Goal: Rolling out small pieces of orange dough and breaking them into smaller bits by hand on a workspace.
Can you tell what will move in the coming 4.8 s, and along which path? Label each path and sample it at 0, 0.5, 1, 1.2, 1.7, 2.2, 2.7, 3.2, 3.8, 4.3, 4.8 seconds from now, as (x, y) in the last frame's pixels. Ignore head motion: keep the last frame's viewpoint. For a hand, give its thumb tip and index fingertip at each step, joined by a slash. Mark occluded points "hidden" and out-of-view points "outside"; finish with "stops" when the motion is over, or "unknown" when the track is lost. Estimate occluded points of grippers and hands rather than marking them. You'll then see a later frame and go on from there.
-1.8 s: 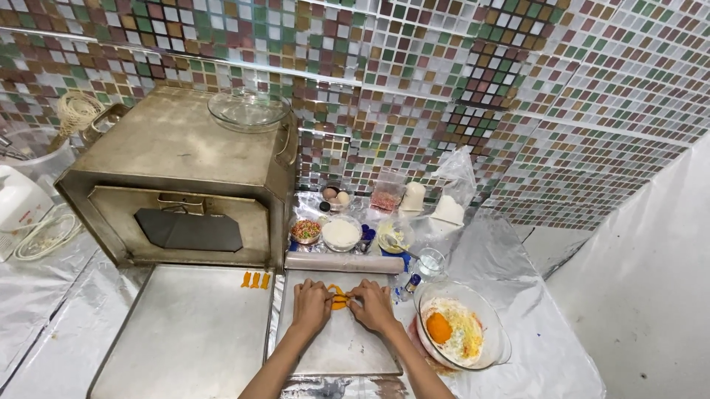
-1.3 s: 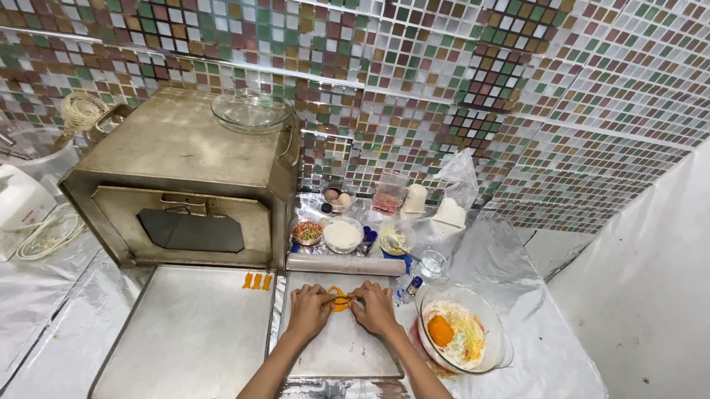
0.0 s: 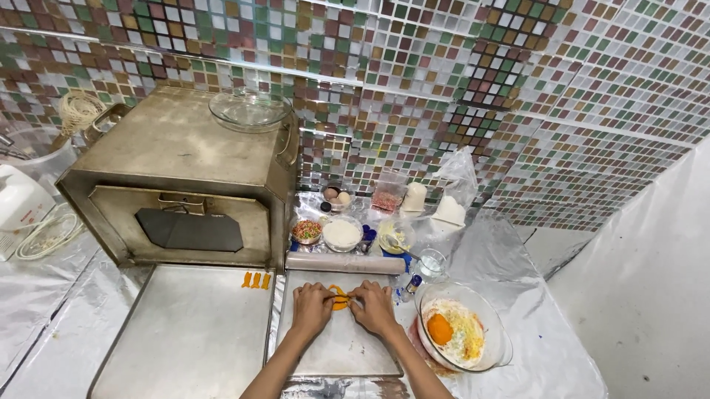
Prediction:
small metal cookie cutter: (341, 298) (341, 298) (342, 299) (343, 298) (382, 285) stops
fish-shaped orange dough piece: (341, 299) (341, 299) (341, 299) (341, 299) (341, 299) (341, 299) (341, 298) (339, 294) (335, 290) (309, 287) (236, 280)
left hand: (331, 298)/(335, 294) (331, 301)/(335, 293) (332, 301)/(334, 294) (331, 301)/(334, 294) (332, 301)/(335, 293) (336, 300)/(337, 294) (338, 299)/(342, 295) (336, 288)/(340, 284) (330, 283)/(330, 277) (306, 282)/(309, 276) (235, 273)/(237, 269)
right hand: (350, 301)/(347, 295) (349, 304)/(348, 294) (350, 304)/(349, 296) (349, 302)/(348, 294) (379, 286)/(383, 281) (365, 290)/(365, 280) (354, 290)/(345, 286) (346, 296)/(339, 291) stops

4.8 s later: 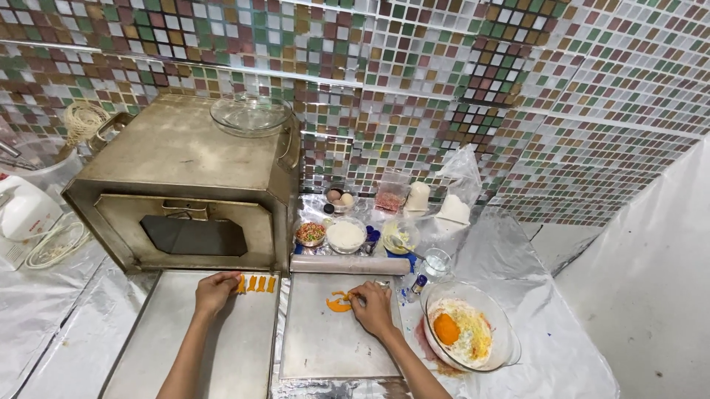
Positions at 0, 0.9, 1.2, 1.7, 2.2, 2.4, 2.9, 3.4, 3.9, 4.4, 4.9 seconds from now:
small metal cookie cutter: (384, 284) (384, 284) (384, 284) (384, 284) (384, 284) (384, 284) (382, 283) (381, 283) (378, 282) (358, 295) (341, 295)
left hand: (240, 277)/(241, 273) (235, 277)/(241, 275) (238, 281)/(240, 277) (247, 285)/(246, 277) (325, 314)/(337, 300) (325, 315)/(337, 303) (324, 317)/(335, 301) (319, 313)/(331, 296) (318, 310)/(328, 294) (333, 298)/(335, 288) (339, 298)/(340, 292)
right hand: (351, 295)/(348, 295) (352, 296)/(350, 295) (352, 295)/(350, 295) (350, 291)/(347, 292) (344, 295)/(342, 295) (349, 288)/(348, 292) (354, 288)/(352, 277) (387, 292)/(389, 281) (376, 290)/(384, 283) (361, 299)/(357, 290) (351, 293)/(347, 276)

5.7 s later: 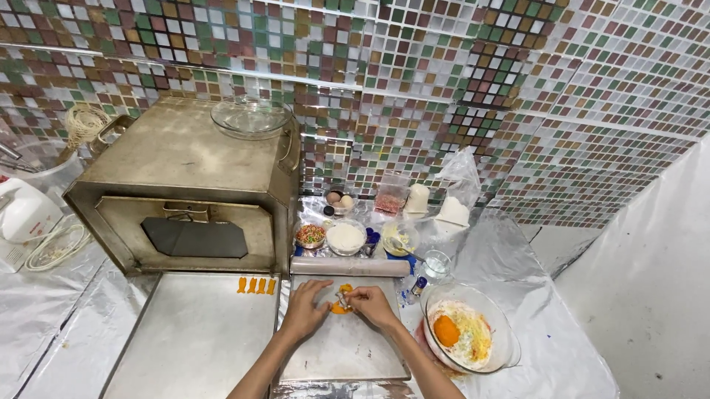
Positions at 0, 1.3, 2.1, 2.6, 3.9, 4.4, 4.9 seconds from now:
left hand: (331, 303)/(333, 281) (331, 311)/(336, 300) stops
right hand: (347, 299)/(342, 299) (346, 314)/(344, 307) stops

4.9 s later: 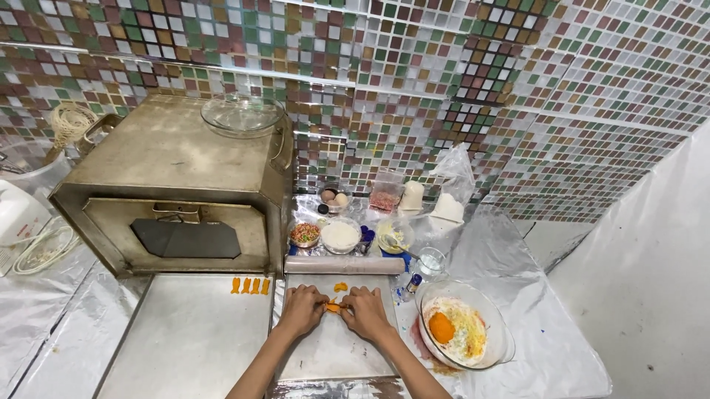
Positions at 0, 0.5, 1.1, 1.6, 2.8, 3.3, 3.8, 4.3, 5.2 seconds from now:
small metal cookie cutter: (333, 307) (332, 306) (333, 303) (374, 284) stops
fish-shaped orange dough piece: (333, 308) (333, 308) (333, 308) (333, 308) (335, 310) (338, 308) (320, 293) stops
left hand: (323, 305)/(329, 299) (324, 307)/(328, 293) (320, 307)/(328, 293) (324, 305)/(328, 299) (328, 309)/(332, 304) (329, 308)/(332, 309) (322, 292)/(320, 288) stops
right hand: (342, 309)/(341, 307) (339, 310)/(338, 302) (337, 309)/(339, 306) (375, 289)/(379, 286) (344, 299)/(342, 299) (347, 306)/(344, 301) (323, 297)/(322, 296) (326, 293)/(324, 292) (332, 296)/(331, 286)

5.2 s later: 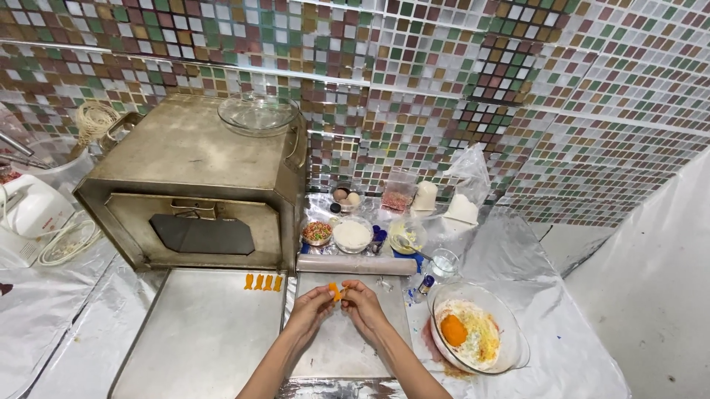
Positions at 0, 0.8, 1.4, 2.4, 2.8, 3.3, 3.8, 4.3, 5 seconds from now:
fish-shaped orange dough piece: (335, 292) (330, 291) (250, 283) (240, 281) stops
left hand: (334, 294)/(335, 288) (331, 294)/(331, 287) (250, 289)/(249, 282) (232, 281)/(240, 280) (227, 284)/(239, 283) (236, 291)/(237, 285) (233, 289)/(236, 286) (269, 293)/(275, 282) (334, 305)/(336, 304)
right hand: (343, 295)/(343, 285) (339, 299)/(333, 292) (355, 303)/(358, 290) (359, 307)/(363, 296) (359, 307)/(364, 297) (364, 301)/(357, 299) (351, 310)/(354, 290) (357, 300)/(356, 304) (347, 291)/(349, 288)

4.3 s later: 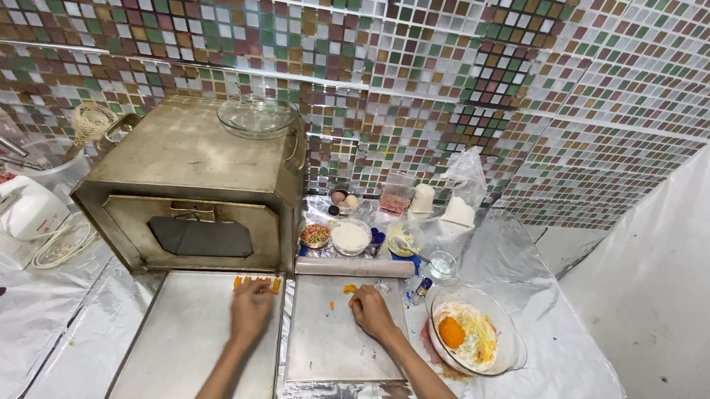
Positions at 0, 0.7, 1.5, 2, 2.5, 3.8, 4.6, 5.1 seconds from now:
orange dough scraps: (349, 289) (345, 291) (334, 295) (340, 298) (341, 299) (338, 314) (355, 311) (369, 309)
orange dough ball: (451, 332) (451, 332) (451, 332) (451, 332) (451, 332) (448, 329) (421, 305) (385, 311)
left hand: (266, 295)/(272, 284) (331, 306)/(332, 306) (324, 290)/(328, 282) (336, 295)/(339, 288) (344, 306)/(340, 287) (334, 313)/(338, 308) (369, 311)/(367, 297) (382, 318)/(378, 303)
right hand: (354, 301)/(353, 306) (344, 293)/(345, 290) (335, 295)/(334, 294) (340, 295)/(341, 297) (346, 299)/(340, 293) (437, 337)/(449, 323) (414, 317)/(417, 295) (376, 321)/(376, 301)

